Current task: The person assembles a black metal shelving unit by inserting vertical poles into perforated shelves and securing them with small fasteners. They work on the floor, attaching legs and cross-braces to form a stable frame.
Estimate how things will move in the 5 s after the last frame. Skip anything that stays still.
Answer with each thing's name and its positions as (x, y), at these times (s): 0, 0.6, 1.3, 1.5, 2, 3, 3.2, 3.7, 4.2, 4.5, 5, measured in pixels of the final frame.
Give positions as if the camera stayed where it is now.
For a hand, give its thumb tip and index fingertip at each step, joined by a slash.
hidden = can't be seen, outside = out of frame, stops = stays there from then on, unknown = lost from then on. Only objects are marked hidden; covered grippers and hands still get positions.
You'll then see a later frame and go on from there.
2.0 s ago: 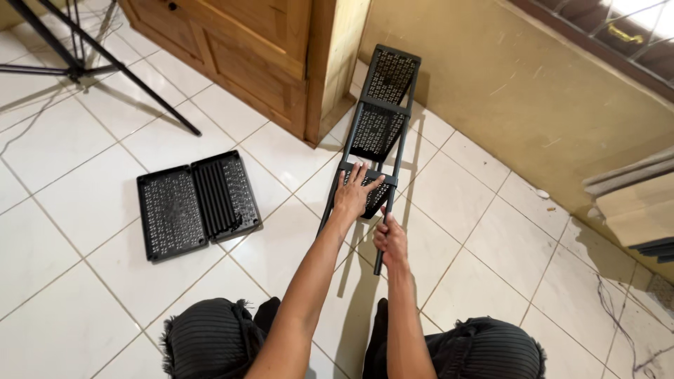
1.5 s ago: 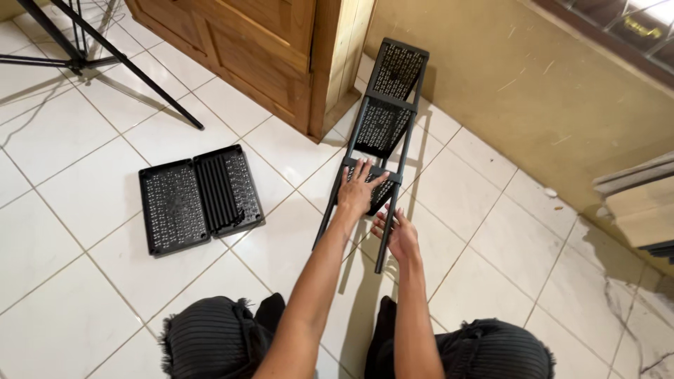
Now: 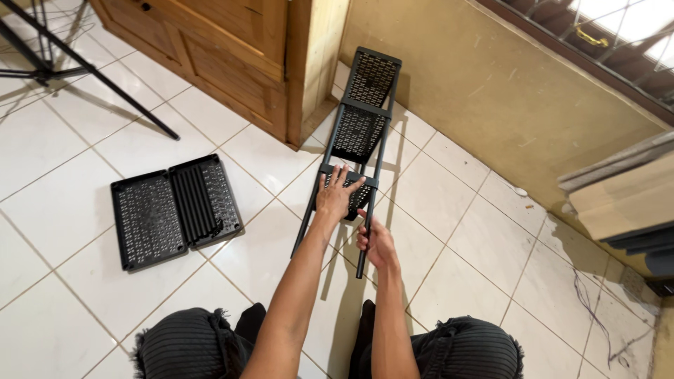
black shelf pole: (365, 234) (366, 234) (366, 234) (366, 234) (366, 236) (367, 236) (366, 240) (384, 219) (364, 193) (336, 174) (259, 169)
left hand: (338, 204)/(363, 179) (338, 203)/(363, 179) (336, 203)/(364, 180) (337, 205)/(364, 180) (337, 204)/(364, 181) (336, 205)/(365, 181) (337, 206)/(365, 181) (363, 195)/(365, 182) (360, 182)/(356, 213) (312, 185)/(326, 202) (245, 200)/(251, 190)
right hand: (374, 216)/(360, 213) (373, 215)/(360, 214) (373, 215)/(359, 220) (375, 212)/(363, 204) (374, 214)/(361, 213) (372, 211)/(363, 207) (363, 215)/(362, 211) (392, 203)/(383, 189) (365, 186)/(367, 173) (342, 164)/(339, 158) (244, 205)/(252, 184)

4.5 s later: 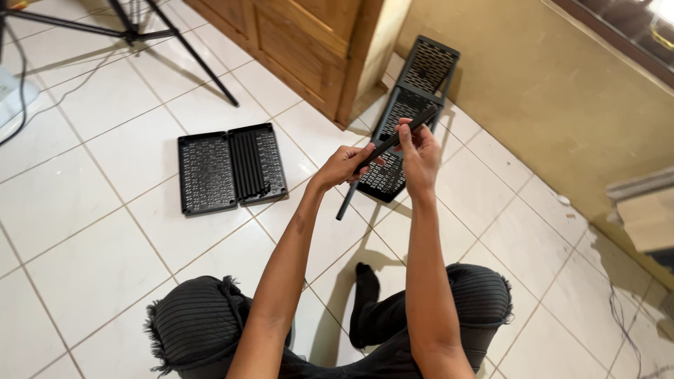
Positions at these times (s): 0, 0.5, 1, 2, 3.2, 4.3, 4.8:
black three-tier shelving frame: (406, 117) (406, 117) (406, 117) (406, 117) (406, 117) (419, 128) (419, 128)
black shelf pole: (394, 140) (324, 130) (291, 164) (259, 163) (271, 160) stops
left hand: (372, 146)/(380, 165) (309, 154)/(314, 147) (280, 189)/(274, 188) (256, 182)/(261, 186) (324, 164)/(321, 156) (368, 170)/(361, 159) (370, 159)/(359, 166)
right hand: (404, 127)/(401, 123) (309, 158)/(316, 143) (282, 187)/(276, 184) (261, 188)/(262, 179) (323, 167)/(322, 148) (386, 163)/(393, 156) (391, 164)/(391, 152)

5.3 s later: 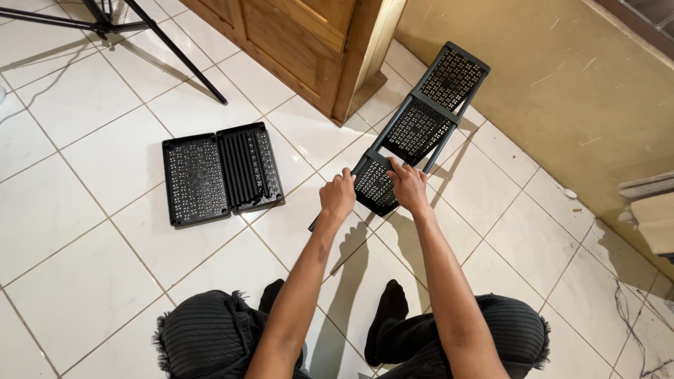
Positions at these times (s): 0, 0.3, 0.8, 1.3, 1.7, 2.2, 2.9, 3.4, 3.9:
black three-tier shelving frame: (420, 128) (418, 129) (418, 129) (416, 129) (417, 130) (419, 131) (408, 136) stops
black shelf pole: (336, 196) (336, 196) (337, 200) (338, 202) (338, 216) (357, 185) (303, 150) (328, 160) (300, 147)
left hand: (354, 177)/(346, 178) (353, 175)/(346, 185) (354, 182)/(348, 171) (356, 168)/(356, 182) (366, 190)/(356, 192) (365, 173)/(368, 167) (293, 140)/(286, 137) (291, 160)/(296, 157) (281, 196)/(289, 201)
right hand: (390, 172)/(389, 158) (390, 172)/(389, 158) (390, 172)/(389, 157) (390, 171)/(388, 156) (389, 173)/(390, 158) (380, 164)/(391, 146) (344, 182)/(342, 180) (374, 153)/(364, 157) (285, 184)/(280, 178)

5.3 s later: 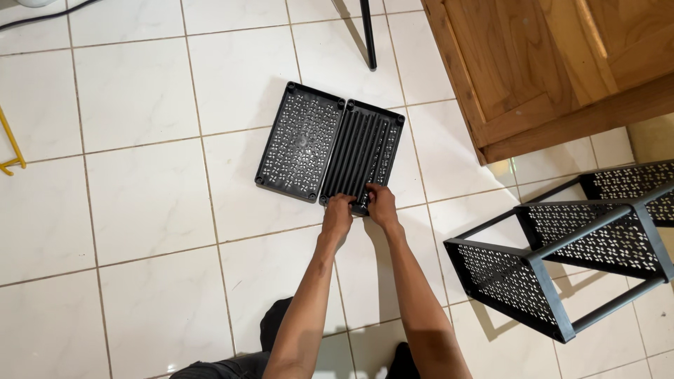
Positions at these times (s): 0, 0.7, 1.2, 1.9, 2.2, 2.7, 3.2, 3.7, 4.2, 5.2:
black three-tier shelving frame: (592, 240) (592, 240) (592, 240) (609, 231) (610, 235) (614, 254) (607, 256) (601, 255) (606, 259) (612, 258)
left hand: (347, 206)/(354, 197) (377, 204)/(379, 193) (451, 243)/(453, 232) (544, 296)/(568, 276) (536, 292)/(572, 279) (567, 316)/(575, 295) (577, 364)/(582, 341) (566, 368)/(580, 346) (566, 360)/(588, 356) (552, 321)/(574, 317)
right hand: (373, 193)/(369, 185) (389, 190)/(397, 173) (466, 229)/(474, 214) (580, 305)/(588, 293) (569, 314)/(583, 297) (568, 315)/(574, 302) (595, 350)/(629, 353) (579, 343)/(590, 329) (594, 350)/(601, 334) (559, 339)/(567, 307)

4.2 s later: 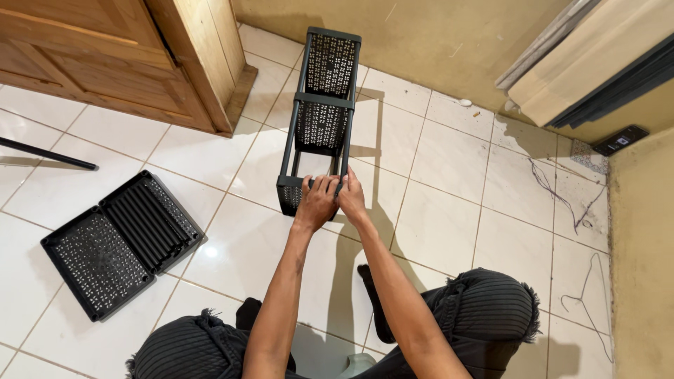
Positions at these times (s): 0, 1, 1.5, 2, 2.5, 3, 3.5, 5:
black three-tier shelving frame: (320, 123) (316, 121) (321, 124) (329, 124) (378, 189) (380, 195) (376, 194) (347, 135)
left hand: (337, 196)/(337, 182) (300, 189)/(300, 176) (297, 198)/(281, 173) (287, 189)/(287, 188) (279, 185)/(273, 175) (276, 181)/(273, 173) (275, 179)/(273, 183) (291, 181)/(283, 178)
right hand: (346, 174)/(342, 162) (321, 191)/(302, 173) (316, 187)/(299, 180) (302, 184)/(294, 177) (284, 191)/(292, 186) (281, 189)/(289, 181) (285, 197)/(282, 188) (303, 170)/(296, 182)

